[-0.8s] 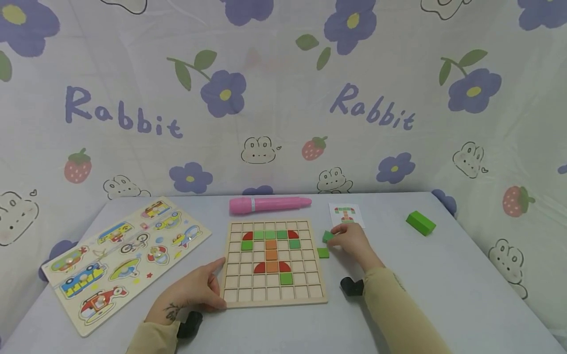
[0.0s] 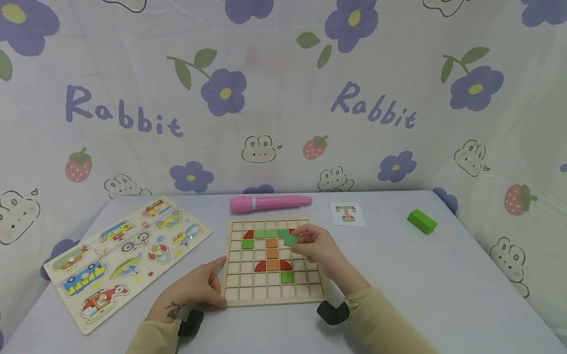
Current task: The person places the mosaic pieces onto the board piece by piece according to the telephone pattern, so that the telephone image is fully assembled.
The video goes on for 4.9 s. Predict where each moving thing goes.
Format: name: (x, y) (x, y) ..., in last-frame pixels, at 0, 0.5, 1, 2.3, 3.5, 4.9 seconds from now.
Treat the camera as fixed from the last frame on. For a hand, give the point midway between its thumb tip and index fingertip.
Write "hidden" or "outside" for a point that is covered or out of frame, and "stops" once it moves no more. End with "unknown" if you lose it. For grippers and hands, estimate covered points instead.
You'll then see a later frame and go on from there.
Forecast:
teal green square tile: (291, 241) (273, 265) (273, 277) (274, 278) (274, 278) hidden
lime green square tile: (324, 251) (324, 251) (324, 251) (324, 251) (324, 251) (263, 271)
right hand: (295, 236) (280, 257) (278, 268) (324, 236) (328, 245) (270, 263)

